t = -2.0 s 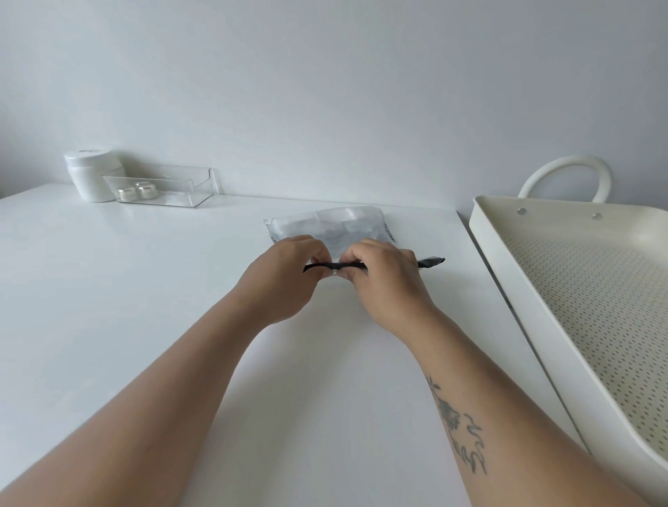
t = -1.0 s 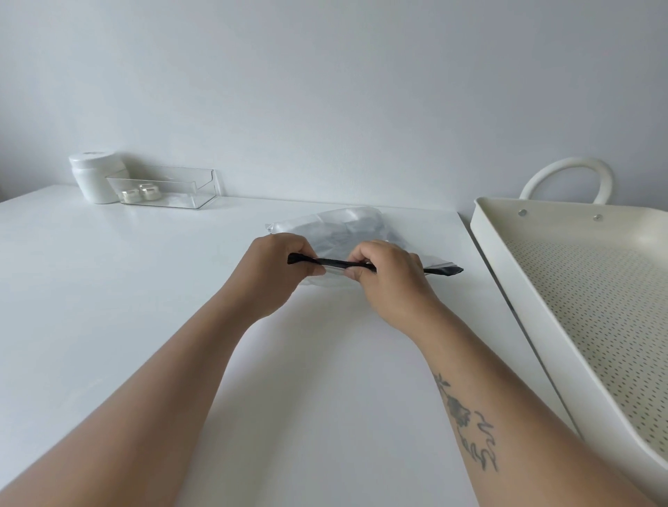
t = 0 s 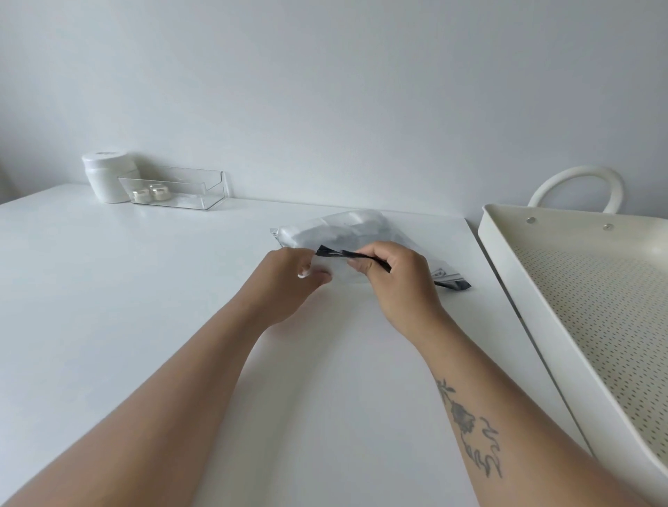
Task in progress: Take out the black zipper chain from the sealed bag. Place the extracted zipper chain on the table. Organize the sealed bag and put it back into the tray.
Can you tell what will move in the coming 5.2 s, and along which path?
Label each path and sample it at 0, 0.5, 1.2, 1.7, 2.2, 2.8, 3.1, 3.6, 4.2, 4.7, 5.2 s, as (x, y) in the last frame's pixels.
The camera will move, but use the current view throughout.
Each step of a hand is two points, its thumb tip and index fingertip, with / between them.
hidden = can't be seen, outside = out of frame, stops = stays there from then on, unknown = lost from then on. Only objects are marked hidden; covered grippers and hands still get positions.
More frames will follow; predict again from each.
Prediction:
clear IKEA zip bag with black stripes: (357, 240) (357, 243) (352, 246) (361, 245) (356, 265) (364, 298) (362, 317) (368, 322) (364, 325) (362, 318) (366, 329)
left hand: (327, 275)/(312, 279) (331, 248)/(330, 262) (326, 266)/(335, 261) (332, 282)/(334, 273) (381, 359)/(365, 334) (314, 308)/(314, 305) (317, 281)/(317, 258) (314, 291)/(321, 264) (315, 296)/(320, 268) stops
right hand: (351, 257)/(350, 263) (350, 265)/(350, 269) (358, 284)/(376, 286) (363, 280)/(364, 287) (398, 294)/(406, 316) (412, 316)/(401, 292) (383, 266)/(380, 253) (336, 280)/(344, 255) (386, 262)/(394, 229) (378, 304)/(401, 274) (330, 274)/(323, 257)

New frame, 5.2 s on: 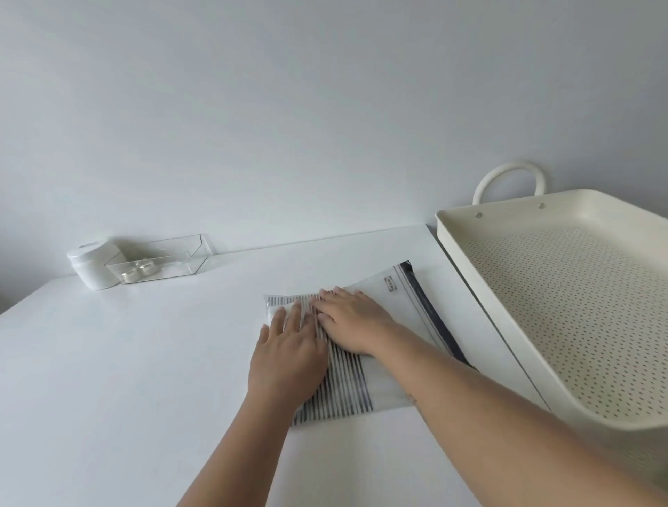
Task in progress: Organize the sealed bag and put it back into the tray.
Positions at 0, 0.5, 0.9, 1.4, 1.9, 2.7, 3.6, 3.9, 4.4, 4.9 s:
clear IKEA zip bag with black stripes: (361, 350) (342, 358) (347, 360) (352, 336) (349, 334) (424, 257) (606, 196) (585, 156) (574, 257) (586, 278)
left hand: (314, 334)/(310, 303) (309, 324)/(317, 306) (364, 356)/(337, 335) (347, 341)/(329, 307) (347, 384)/(349, 381) (324, 102)/(324, 111) (567, 82)/(583, 86) (553, 93)/(564, 98) (571, 295)/(575, 293) (580, 328)/(573, 335)
right hand: (319, 311)/(310, 295) (387, 317)/(398, 305) (367, 343)/(358, 314) (401, 384)/(411, 327) (427, 372)/(415, 382) (462, 69)/(459, 83) outside (659, 80)/(648, 89) (652, 281)/(640, 284) outside/(653, 332)

